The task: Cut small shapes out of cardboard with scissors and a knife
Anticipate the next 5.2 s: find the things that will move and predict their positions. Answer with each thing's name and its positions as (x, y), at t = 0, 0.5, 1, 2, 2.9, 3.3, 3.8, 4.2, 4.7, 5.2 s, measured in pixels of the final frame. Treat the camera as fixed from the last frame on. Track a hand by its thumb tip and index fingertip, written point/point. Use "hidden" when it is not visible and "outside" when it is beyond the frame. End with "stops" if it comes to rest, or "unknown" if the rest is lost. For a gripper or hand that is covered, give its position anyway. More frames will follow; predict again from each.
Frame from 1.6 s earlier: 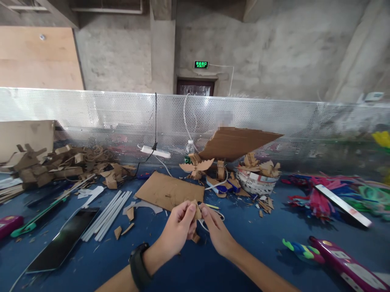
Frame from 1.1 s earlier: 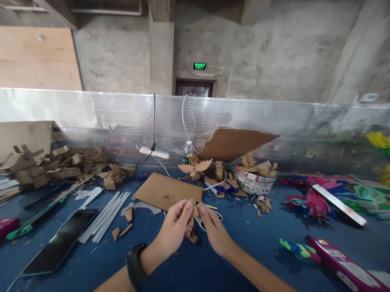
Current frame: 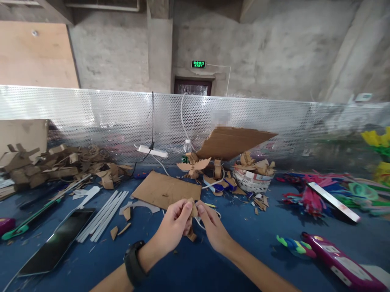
small cardboard piece: (193, 208) (191, 207) (189, 206) (191, 210) (186, 201) (188, 205) (190, 211) stops
slim black craft knife: hidden hidden hidden (212, 211) (201, 197) (205, 204) (206, 208) (211, 211) (212, 213) (197, 207)
left hand: (194, 200)/(187, 216) (193, 199)/(187, 214) (192, 199)/(186, 215) (192, 206)/(188, 220) (190, 198)/(185, 204) (194, 203)/(189, 199) (199, 213)/(191, 210) (199, 214)/(184, 207) (195, 203)/(191, 211) (193, 201)/(189, 213)

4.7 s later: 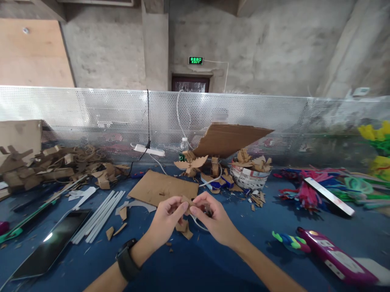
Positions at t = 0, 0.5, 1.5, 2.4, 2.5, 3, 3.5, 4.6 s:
small cardboard piece: (186, 204) (186, 206) (186, 211) (184, 211) (186, 211) (186, 210) (185, 210) (182, 206)
slim black craft knife: (208, 211) (194, 205) (194, 209) (193, 207) (193, 207) (192, 205) stops
left hand: (191, 201)/(187, 209) (188, 199)/(184, 211) (188, 203)/(181, 216) (188, 203)/(180, 217) (188, 203)/(181, 218) (188, 202)/(182, 216) (187, 203)/(181, 216) (183, 198)/(178, 213)
right hand: (191, 205)/(194, 206) (196, 199)/(192, 215) (197, 203)/(198, 217) (195, 201)/(196, 216) (195, 201)/(195, 216) (195, 202)/(189, 210) (194, 204)/(190, 210) (193, 202)/(192, 211)

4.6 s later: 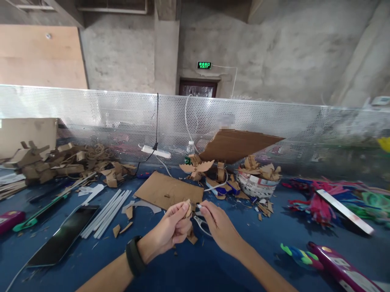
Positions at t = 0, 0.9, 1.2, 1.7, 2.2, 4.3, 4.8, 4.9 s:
small cardboard piece: (188, 210) (193, 213) (200, 222) (196, 215) (190, 212) (192, 209) stops
slim black craft knife: (198, 208) (195, 206) (206, 202) (215, 211) (213, 216) (209, 214) (215, 210) (217, 209)
left hand: (190, 202)/(184, 216) (199, 208)/(190, 222) (204, 213)/(195, 230) (199, 211)/(191, 223) (193, 205)/(183, 217) (190, 204)/(181, 215) (192, 203)/(180, 218) (195, 208)/(185, 221)
right hand: (200, 206)/(197, 215) (197, 204)/(197, 216) (207, 197)/(205, 210) (198, 207)/(200, 219) (195, 210)/(196, 226) (192, 213)/(194, 225) (196, 212)/(200, 224) (197, 211)/(202, 225)

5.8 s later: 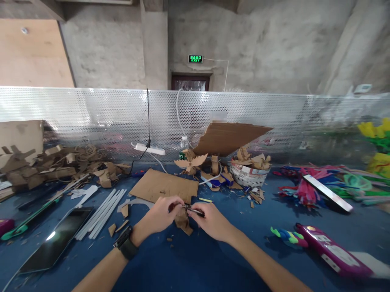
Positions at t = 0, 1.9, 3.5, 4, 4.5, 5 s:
slim black craft knife: (196, 211) (221, 196) (232, 203) stops
white-handled scissors: (196, 213) (196, 213) (195, 211) (202, 190) (203, 191) (206, 194)
flat notched cardboard sheet: (164, 187) (165, 188) (166, 188) (166, 186) (166, 181) (161, 171)
left hand: (181, 205)/(185, 209) (160, 193)/(165, 192) (157, 197)/(150, 195) (151, 186)/(141, 184) (145, 180)/(144, 182) (154, 179)/(154, 177)
right hand: (187, 209)/(194, 223) (222, 193)/(217, 198) (199, 213)/(201, 213) (201, 193)/(203, 196) (199, 196)/(204, 201) (202, 195)/(205, 204)

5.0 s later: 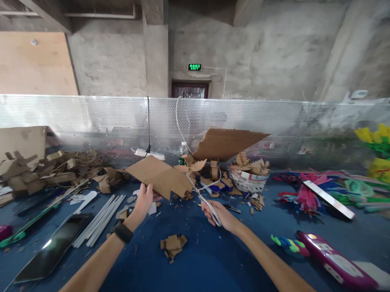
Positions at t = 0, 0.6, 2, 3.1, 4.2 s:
flat notched cardboard sheet: (160, 177) (150, 164) (162, 167) (154, 181) (155, 181)
left hand: (153, 185)/(154, 183) (137, 178)/(141, 179) (153, 178)/(149, 181) (164, 192)/(166, 200) (165, 192)/(169, 203)
right hand: (201, 201)/(204, 211) (199, 210)/(201, 219) (197, 208)/(202, 220) (200, 200)/(201, 216) (200, 199)/(201, 215)

